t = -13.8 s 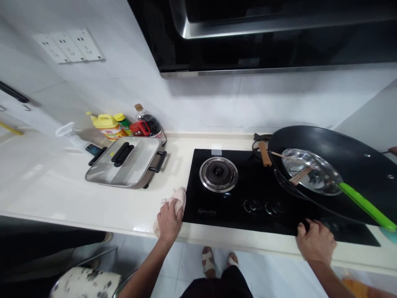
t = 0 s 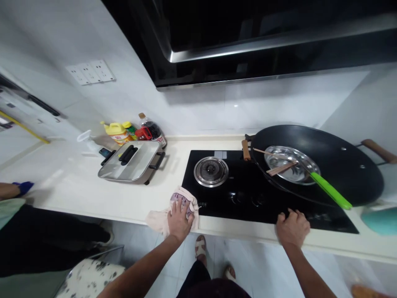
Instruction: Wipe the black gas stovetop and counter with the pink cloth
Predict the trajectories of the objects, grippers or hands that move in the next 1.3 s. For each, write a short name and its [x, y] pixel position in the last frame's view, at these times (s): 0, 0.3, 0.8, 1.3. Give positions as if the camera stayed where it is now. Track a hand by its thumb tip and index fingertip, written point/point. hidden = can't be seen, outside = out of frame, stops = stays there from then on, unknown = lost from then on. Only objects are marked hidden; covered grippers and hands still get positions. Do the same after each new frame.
pink cloth: [177, 212] [222, 213] [223, 214] [272, 222]
left hand: [191, 215]/[190, 203] [242, 231]/[238, 210] [181, 202]/[180, 194] [173, 197]/[166, 196]
right hand: [283, 214]/[288, 210] [283, 213]/[287, 209] [213, 228]/[216, 206] [268, 225]/[267, 214]

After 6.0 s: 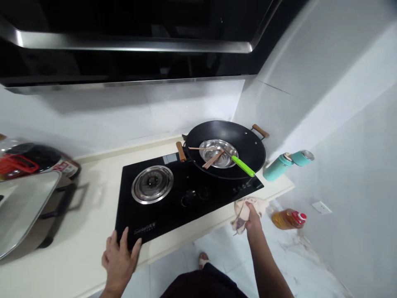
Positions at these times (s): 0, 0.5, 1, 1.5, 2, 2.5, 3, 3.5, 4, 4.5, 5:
pink cloth: hidden hidden [278, 213] [244, 199] [241, 198] [252, 185] [264, 196] [255, 187] [256, 194] [235, 192] [198, 228]
left hand: [135, 240]/[125, 228] [142, 236]/[133, 221] stops

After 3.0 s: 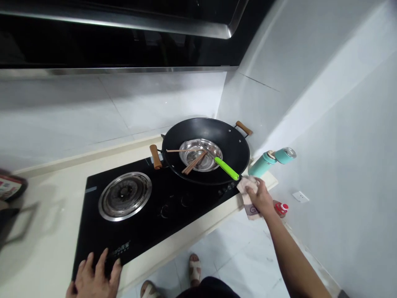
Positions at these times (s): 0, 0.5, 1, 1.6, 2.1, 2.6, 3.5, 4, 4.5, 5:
pink cloth: [250, 196] [242, 187] [243, 196] [221, 195] [182, 241] [216, 207] [207, 214] [200, 205] [182, 205] [162, 205]
right hand: [247, 186]/[254, 179] [238, 177]/[240, 173] [241, 189]/[243, 184] [208, 193]/[213, 187] [175, 254]/[176, 247] unknown

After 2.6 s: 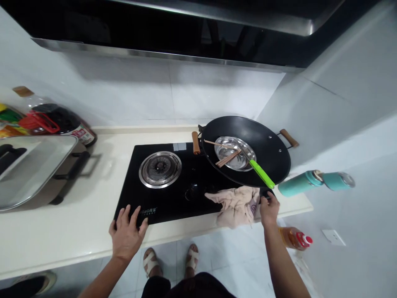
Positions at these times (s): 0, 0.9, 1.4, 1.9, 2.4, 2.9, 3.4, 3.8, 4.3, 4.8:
pink cloth: [236, 206] [226, 209] [221, 198] [205, 192] [189, 185] [180, 193] [182, 177] [188, 184] [186, 173] [186, 180]
left hand: [143, 217]/[139, 207] [143, 220]/[139, 209] [144, 222]/[140, 210] [144, 223]/[140, 210] [143, 222]/[140, 210] [144, 223]/[140, 210] [133, 217]/[134, 208] [125, 201]/[126, 191] stops

